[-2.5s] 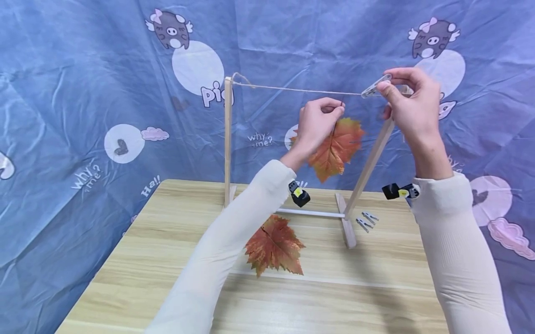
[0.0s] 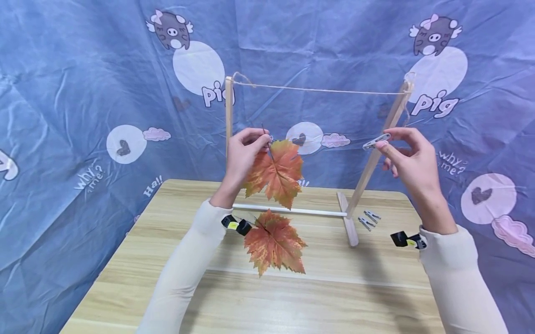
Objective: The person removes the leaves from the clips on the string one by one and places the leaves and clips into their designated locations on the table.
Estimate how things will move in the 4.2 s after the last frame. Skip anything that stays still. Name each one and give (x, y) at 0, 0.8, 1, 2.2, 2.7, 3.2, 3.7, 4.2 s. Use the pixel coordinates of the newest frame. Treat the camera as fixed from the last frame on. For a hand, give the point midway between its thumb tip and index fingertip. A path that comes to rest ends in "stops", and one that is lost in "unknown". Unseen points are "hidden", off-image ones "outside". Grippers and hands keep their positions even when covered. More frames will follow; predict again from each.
orange maple leaf: (276, 173) (269, 189) (268, 195) (263, 221) (264, 233) (264, 241) (264, 243) (264, 246)
gray-blue clothespin: (376, 141) (387, 165) (386, 170) (381, 191) (382, 198) (384, 202) (386, 208) (388, 213)
left hand: (273, 134) (264, 152) (262, 159) (252, 191) (251, 206) (250, 216) (248, 224) (247, 230)
right hand: (389, 138) (400, 161) (397, 170) (391, 191) (392, 199) (393, 205) (395, 210) (397, 217)

